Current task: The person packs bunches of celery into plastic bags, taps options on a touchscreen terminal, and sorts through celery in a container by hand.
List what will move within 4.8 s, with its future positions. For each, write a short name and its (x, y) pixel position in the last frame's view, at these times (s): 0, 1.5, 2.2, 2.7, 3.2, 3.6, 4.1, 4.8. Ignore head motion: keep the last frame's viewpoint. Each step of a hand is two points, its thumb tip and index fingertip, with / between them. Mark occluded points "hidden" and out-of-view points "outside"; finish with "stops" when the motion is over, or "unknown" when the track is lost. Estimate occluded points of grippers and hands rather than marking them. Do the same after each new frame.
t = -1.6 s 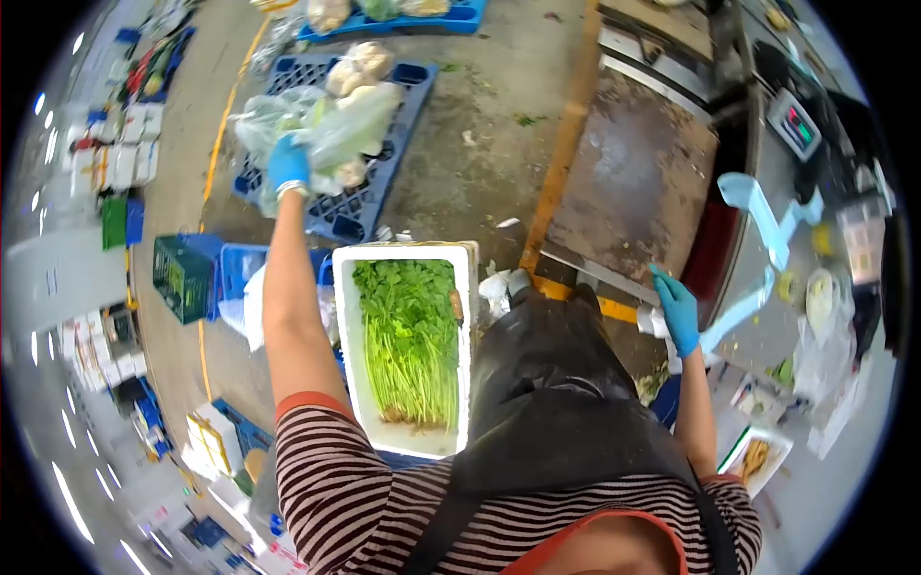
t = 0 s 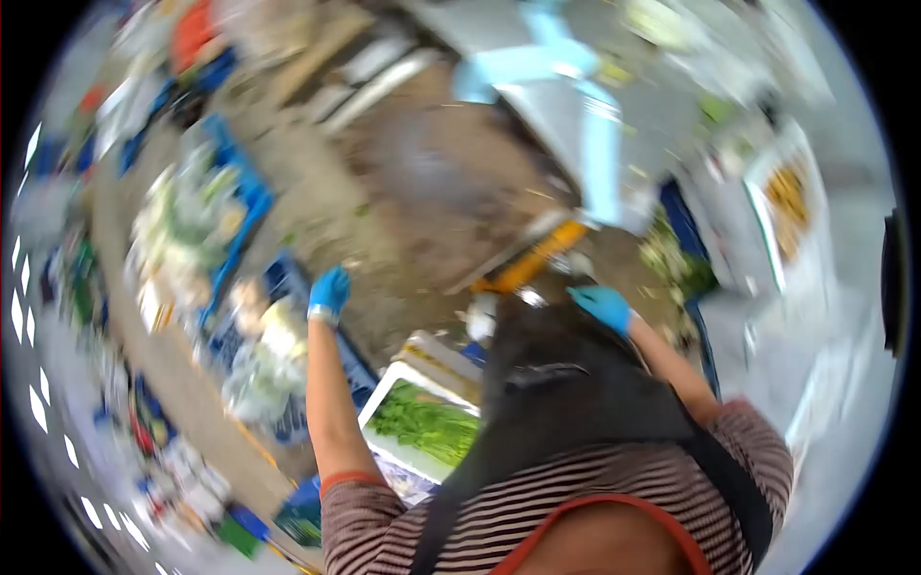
clear plastic bag: hidden (676, 220) (664, 333) (533, 394) (472, 358) (448, 288) (393, 253) (429, 188)
left hand: (338, 268)/(336, 281) (623, 264)/(619, 258) (629, 333)/(625, 323) (516, 425)/(510, 404) (421, 440)/(413, 439) (370, 329)/(368, 318) (417, 264)/(380, 252) (507, 437)/(492, 441)
right hand: (577, 300)/(571, 291) (715, 264)/(710, 267) (669, 314)/(666, 304) (551, 420)/(557, 372) (519, 295)/(513, 290) (491, 186)/(480, 183) (403, 187)/(381, 168) (500, 197)/(486, 171)

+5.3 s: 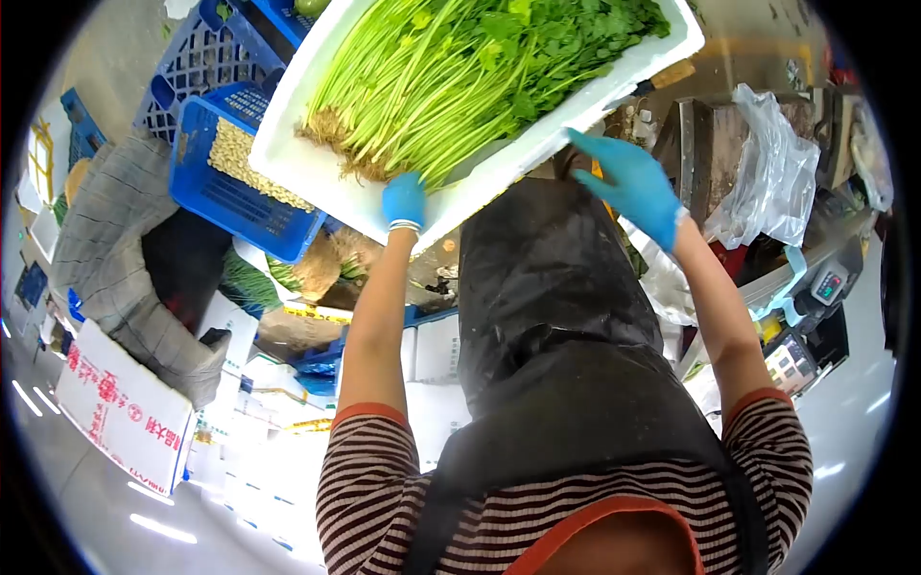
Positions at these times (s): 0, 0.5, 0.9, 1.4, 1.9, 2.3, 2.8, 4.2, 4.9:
bunch of celery: hidden (464, 137) (471, 131) (472, 132) (505, 103) (503, 98) (511, 97) (681, 124) (753, 144)
left hand: (423, 184)/(419, 182) (426, 191)/(385, 156) (425, 186)/(402, 167) (435, 191)/(397, 161) (471, 161)/(440, 125) (455, 171)/(446, 143) (479, 215)/(451, 171) (650, 151)/(664, 152) (763, 266)/(761, 207)
right hand: (584, 174)/(573, 132) (499, 102)/(463, 78) (507, 100)/(491, 91) (525, 113)/(499, 100) (543, 71)/(498, 48) (549, 168)/(551, 123) (531, 107)/(474, 103) (685, 249)/(644, 238) (728, 259)/(737, 227)

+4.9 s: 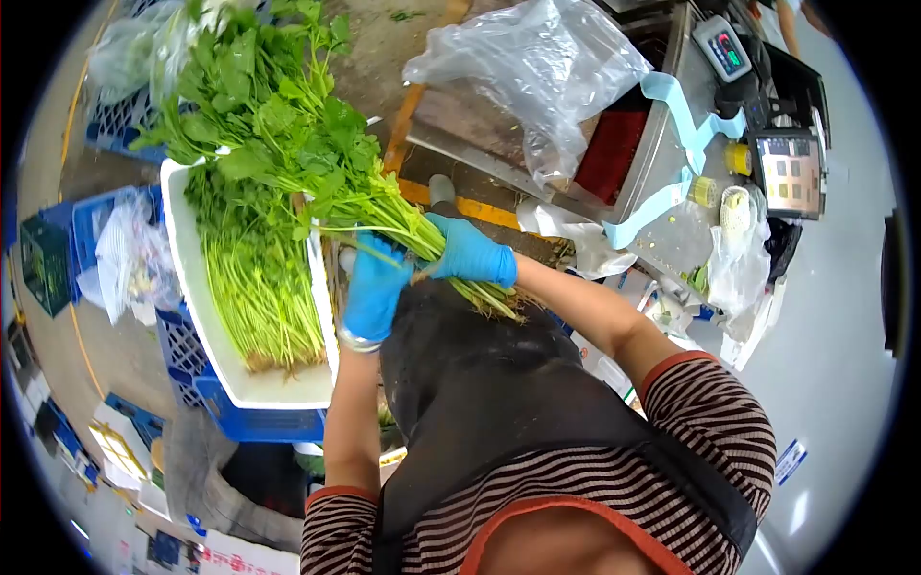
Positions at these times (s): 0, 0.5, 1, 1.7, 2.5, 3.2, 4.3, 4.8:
clear plastic bag: (540, 72) (528, 75) (511, 45) (507, 90) (499, 108) (499, 108) (499, 108) (511, 100)
bunch of celery: (338, 180) (348, 166) (416, 147) (515, 67) stops
single celery stalk: hidden hidden hidden hidden hidden (290, 322) (260, 324) (417, 192)
left hand: (412, 256)/(385, 206) (440, 78)/(428, 67) (423, 144)/(426, 145) (416, 157)/(394, 132) (289, 347)/(280, 335) (309, 359)/(300, 356) (362, 323)/(348, 289) (418, 124)/(425, 123)
right hand: (424, 267)/(413, 231) (469, 152)/(457, 130) (510, 88)/(505, 79) (542, 117)/(543, 112) (436, 313)/(427, 287) (423, 338)/(409, 317) (365, 324)/(369, 315) (491, 169)/(482, 156)

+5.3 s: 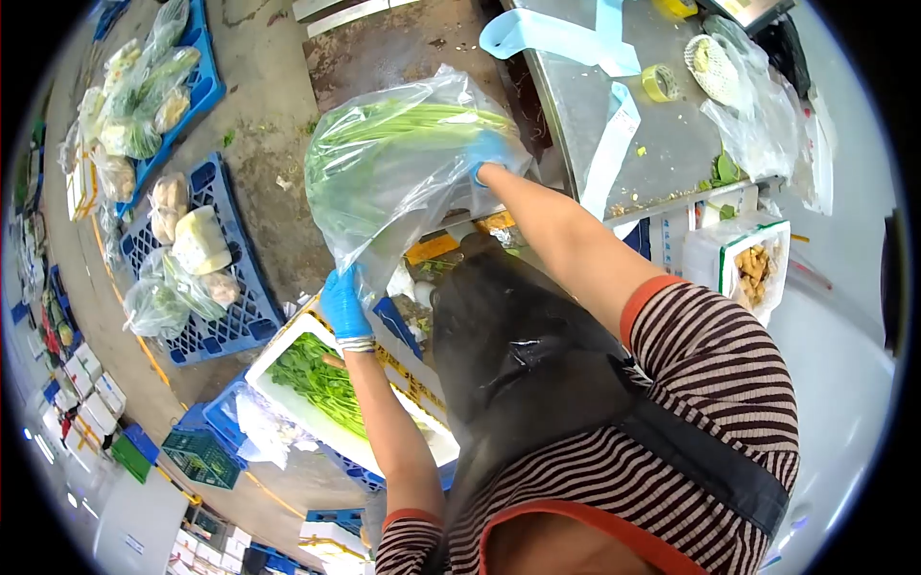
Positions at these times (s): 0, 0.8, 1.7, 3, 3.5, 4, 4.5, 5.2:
clear plastic bag: (403, 165) (375, 189) (397, 211) (405, 219) (406, 137) (404, 149) stops
bunch of celery: (400, 126) (377, 183) (361, 228) (409, 226) (413, 116) (404, 130) stops
light blue label backing strip: (610, 151) (610, 151) (610, 151) (610, 151) (610, 151) (607, 165) (608, 178) (496, 200)
small white printed label: hidden hidden hidden hidden hidden (633, 115) (628, 127) (510, 111)
left hand: (346, 266)/(354, 260) (180, 285)/(187, 252) (415, 266)/(381, 196) (386, 244)/(378, 247) (415, 238)/(408, 227) (626, 131)/(616, 111) (620, 142)/(613, 143) (481, 199)/(463, 165)
right hand: (463, 133)/(465, 123) (523, 128)/(516, 113) (412, 264)/(412, 256) (434, 167)/(432, 171) (445, 203)/(433, 206) (644, 163)/(640, 153) (636, 135)/(633, 126) (477, 65)/(469, 58)

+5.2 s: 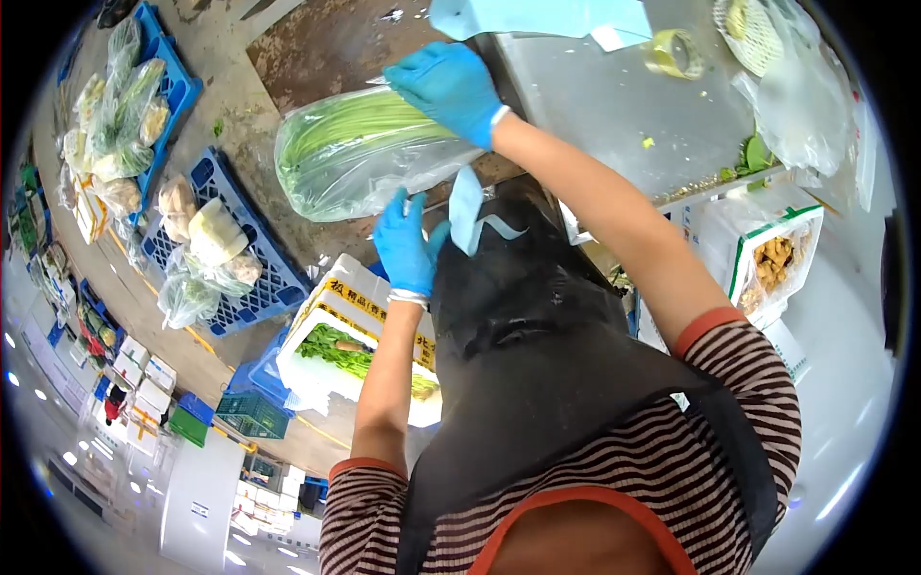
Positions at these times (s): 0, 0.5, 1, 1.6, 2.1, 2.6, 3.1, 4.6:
clear plastic bag: (371, 154) (372, 150) (364, 166) (108, 215) (114, 139) stops
bunch of celery: (371, 126) (366, 122) (357, 141) (118, 203) (114, 142) stops
small white printed label: (473, 114) (380, 123) (377, 142) hidden hidden hidden hidden hidden
left hand: (446, 227)/(420, 194) (376, 200)/(374, 168) (367, 223)/(367, 207) (67, 269)/(63, 257) (154, 193)/(153, 184) (470, 163)/(468, 142) (664, 148)/(616, 99) (668, 152)/(601, 92)
right hand: (408, 85)/(397, 77) (386, 125)/(374, 104) (430, 125)/(438, 93) (426, 189)/(429, 165) (430, 245)/(429, 208) (617, 204)/(609, 174) (800, 74)/(789, 64) (747, 107)/(727, 84)

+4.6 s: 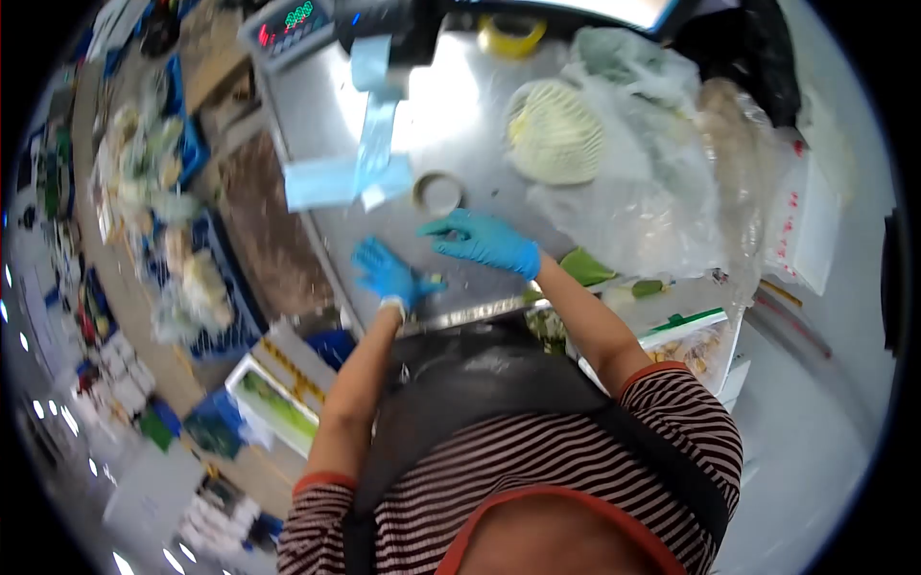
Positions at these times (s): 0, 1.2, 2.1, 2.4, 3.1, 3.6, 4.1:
clear plastic bag: hidden hidden (683, 235) (672, 258) (522, 406) (300, 399) (269, 365)
left hand: (441, 280)/(367, 241) (419, 306)/(383, 251) (491, 317)/(464, 280) (497, 315)/(460, 273) (475, 411)/(482, 396) (261, 410)/(263, 417) (251, 386)/(212, 380)
right hand: (440, 244)/(428, 225) (682, 349)/(673, 341) (704, 229)/(699, 230) (672, 264)/(670, 260) (454, 467)/(458, 453) (339, 406)/(324, 407) (249, 434)/(238, 413)

